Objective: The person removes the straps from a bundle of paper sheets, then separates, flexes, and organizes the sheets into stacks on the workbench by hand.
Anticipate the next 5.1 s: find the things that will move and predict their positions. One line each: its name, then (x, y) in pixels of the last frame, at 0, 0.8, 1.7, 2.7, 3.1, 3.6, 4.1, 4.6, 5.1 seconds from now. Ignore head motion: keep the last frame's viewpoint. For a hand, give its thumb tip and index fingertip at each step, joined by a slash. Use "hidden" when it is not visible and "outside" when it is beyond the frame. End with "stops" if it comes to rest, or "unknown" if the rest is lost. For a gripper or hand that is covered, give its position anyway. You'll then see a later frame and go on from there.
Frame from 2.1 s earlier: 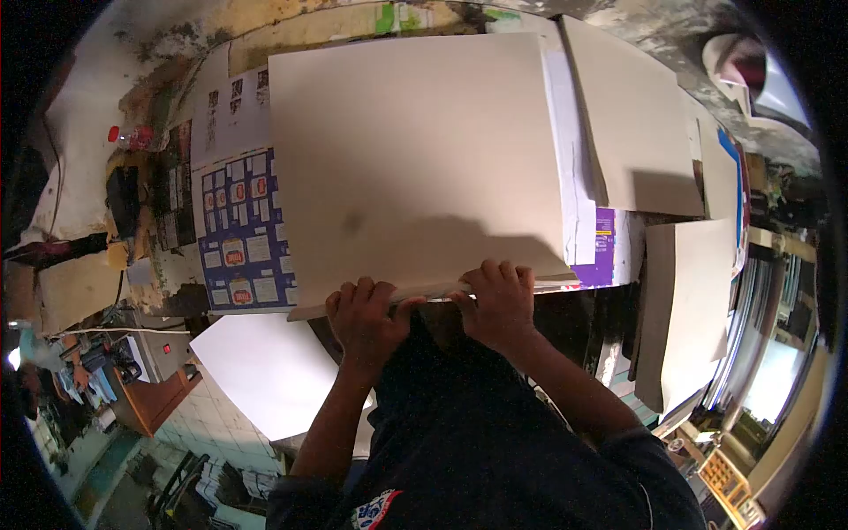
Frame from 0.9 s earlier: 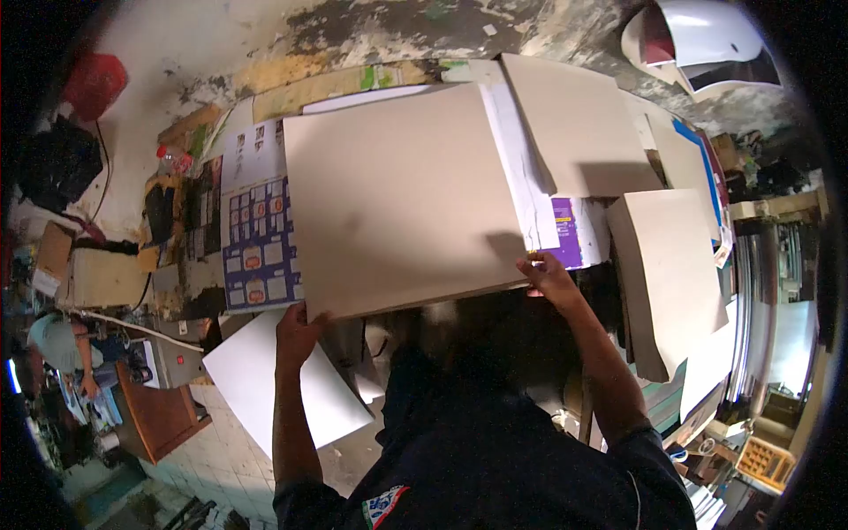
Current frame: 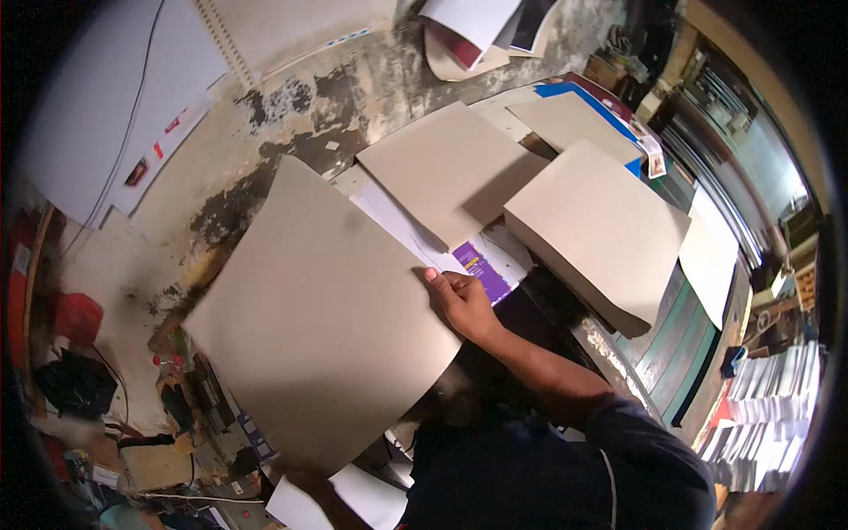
stack of grey-backed paperboard sheets: (325, 315) (378, 314) (279, 336) (287, 302) (272, 289) (538, 230) (605, 237) (613, 218) (601, 217)
left hand: (272, 463)/(269, 449) outside outside (214, 431)/(201, 437) (229, 383)/(228, 378) (456, 176)/(441, 192) (570, 173)/(543, 146) (521, 215)/(535, 172) (515, 217)/(514, 170)
right hand: (429, 277)/(439, 308) (605, 223)/(568, 249) (450, 328)/(443, 332) (360, 229)/(361, 198) (346, 239)/(367, 209) (634, 236)/(631, 256) (676, 259)/(673, 284) (697, 233)/(694, 200) (695, 230)/(691, 205)

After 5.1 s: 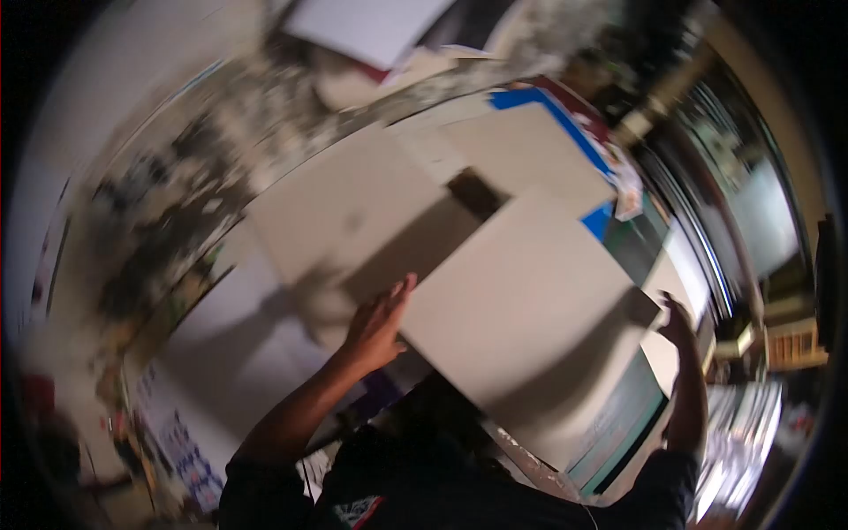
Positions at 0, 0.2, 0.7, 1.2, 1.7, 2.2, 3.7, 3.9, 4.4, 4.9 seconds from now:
stack of grey-backed paperboard sheets: (238, 364) (238, 364) (239, 388) (242, 387) (245, 389) (221, 395) (215, 361) (208, 365) (226, 410) (245, 407)
left hand: (402, 342)/(405, 280) (325, 396)/(288, 357) (245, 496)/(223, 482) (237, 493)/(226, 487) (239, 493)/(223, 488) (219, 485)/(208, 480) (213, 416)/(211, 427) (187, 413)/(191, 427) (125, 369)/(137, 388) (147, 383)/(158, 388)
right hand: (659, 324)/(664, 294) (674, 301)/(685, 270) (318, 442)/(310, 417) (318, 443)/(322, 423) (314, 420)/(325, 415) (251, 467)/(242, 450) (218, 402)/(240, 396) (191, 402)/(219, 393) (135, 353)/(162, 348) (210, 311)/(218, 306)

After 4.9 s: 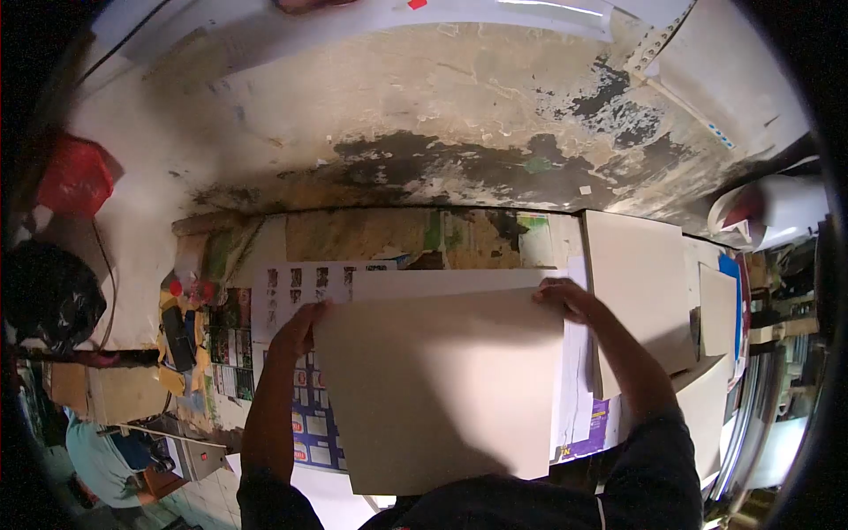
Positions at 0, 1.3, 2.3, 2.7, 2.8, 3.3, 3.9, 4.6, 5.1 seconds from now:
stack of grey-backed paperboard sheets: (444, 391) (446, 389) (448, 424) (459, 461) (457, 456) (448, 384) (448, 433) (448, 433) (429, 525)
left hand: (336, 299)/(336, 307) (353, 398)/(338, 384) (431, 494)/(431, 488) (445, 512)/(440, 502) (445, 508)/(432, 496) (440, 473)/(421, 467) (385, 507)/(348, 482) (347, 467)/(346, 460) outside/(289, 524)
right hand: (538, 297)/(533, 291) (535, 371)/(542, 368) (547, 474)/(543, 470) (464, 504)/(477, 493) (467, 500)/(478, 489) (460, 473)/(471, 462) (527, 492)/(553, 468) (535, 471)/(525, 472) (575, 515)/(561, 504)

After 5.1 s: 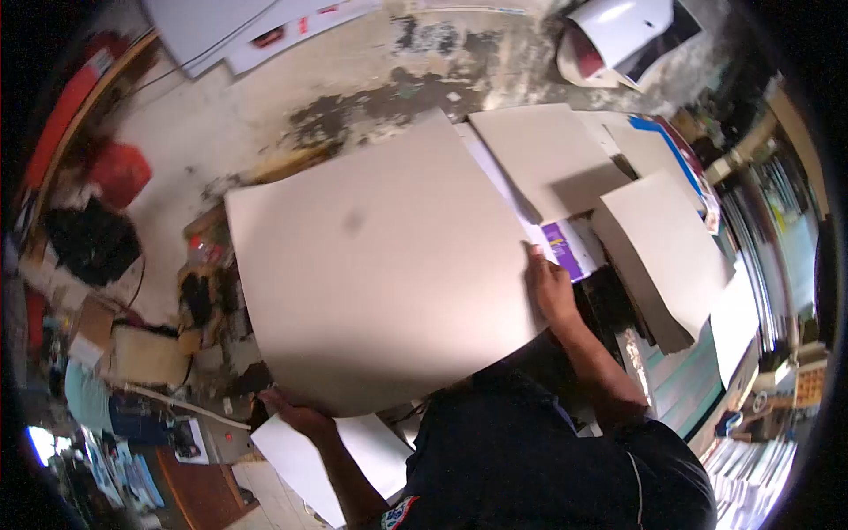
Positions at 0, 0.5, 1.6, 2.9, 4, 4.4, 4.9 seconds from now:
stack of grey-backed paperboard sheets: (384, 272) (393, 211) (438, 229) (377, 214) (592, 130) (569, 142) (558, 146)
left hand: (260, 401)/(280, 367) (270, 361)/(292, 349) outside/(270, 458) (268, 304)/(242, 300) (570, 42)/(544, 47) (560, 65)/(550, 59) (567, 215)/(569, 229)
right hand: (532, 249)/(525, 264) (577, 193)/(553, 192) (640, 141)/(619, 125) (484, 164)/(486, 141) (642, 179)/(637, 185) (607, 164)/(600, 174) (600, 163)/(591, 173)

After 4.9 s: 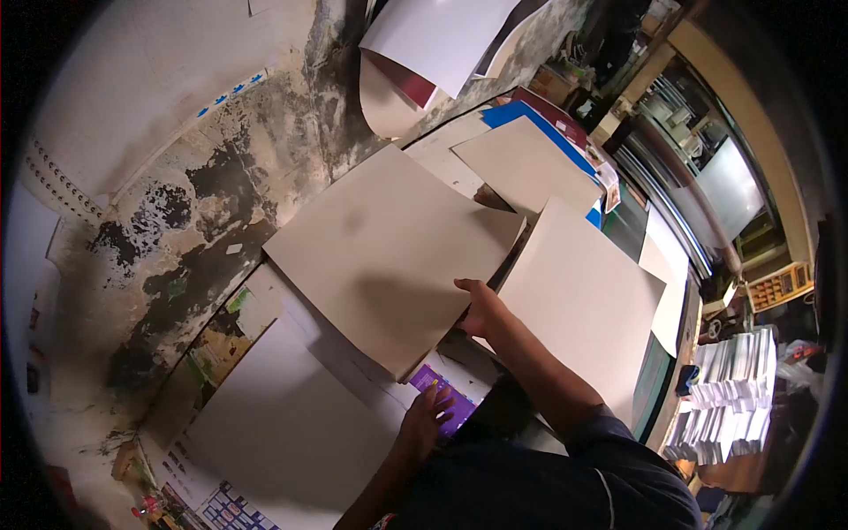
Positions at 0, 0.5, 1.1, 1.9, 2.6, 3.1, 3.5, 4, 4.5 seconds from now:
stack of grey-backed paperboard sheets: (292, 431) (292, 431) (292, 431) (292, 431) (292, 431) (300, 438) (306, 443) (292, 457) (273, 425)
left hand: (429, 394)/(440, 388) (383, 388)/(372, 387) (324, 273)/(309, 298) (388, 373)/(398, 367) (386, 399)/(396, 392) outside outside outside (277, 473)/(277, 481)
right hand: (457, 278)/(448, 287) (480, 206)/(477, 196) (427, 171)/(444, 184) (489, 200)/(496, 218) (473, 182)/(482, 182) (408, 458)/(409, 435) (410, 434)/(413, 428) (377, 510)/(363, 502) (293, 462)/(321, 446)

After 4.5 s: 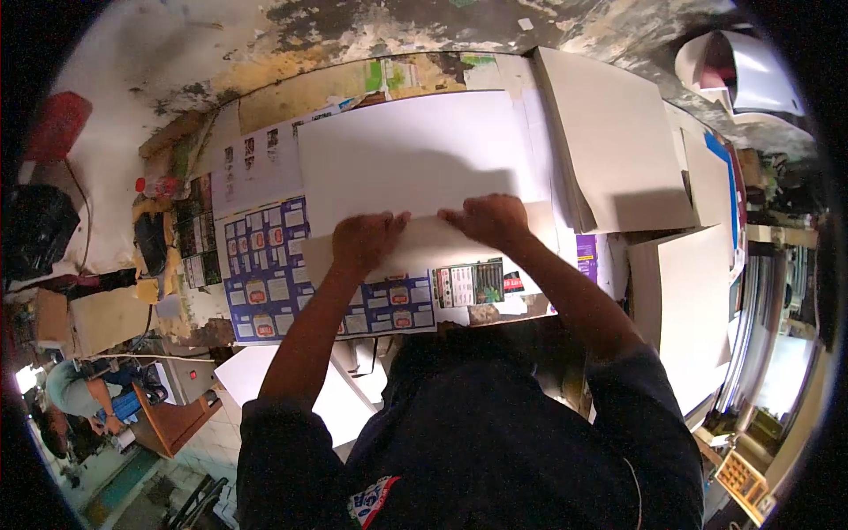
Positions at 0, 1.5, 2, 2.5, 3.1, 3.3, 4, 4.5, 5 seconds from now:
stack of grey-backed paperboard sheets: (413, 179) (440, 225) (426, 206) (421, 205) (426, 196) (423, 200) (426, 217) (416, 227) (412, 226)
left hand: (407, 217)/(385, 229) (371, 91)/(327, 129) (367, 92)/(340, 123) (305, 137)/(304, 143) (325, 144)/(321, 124) (321, 146)/(315, 127) (340, 343)/(344, 342) (358, 347)/(347, 338) (407, 342)/(401, 332)
right hand: (444, 216)/(480, 224) (409, 79)/(450, 98) (496, 85)/(503, 88) (488, 100)/(477, 100) (471, 111)/(465, 89) (475, 110)/(468, 85) (545, 300)/(546, 292) (542, 308)/(539, 304) (450, 342)/(460, 320)

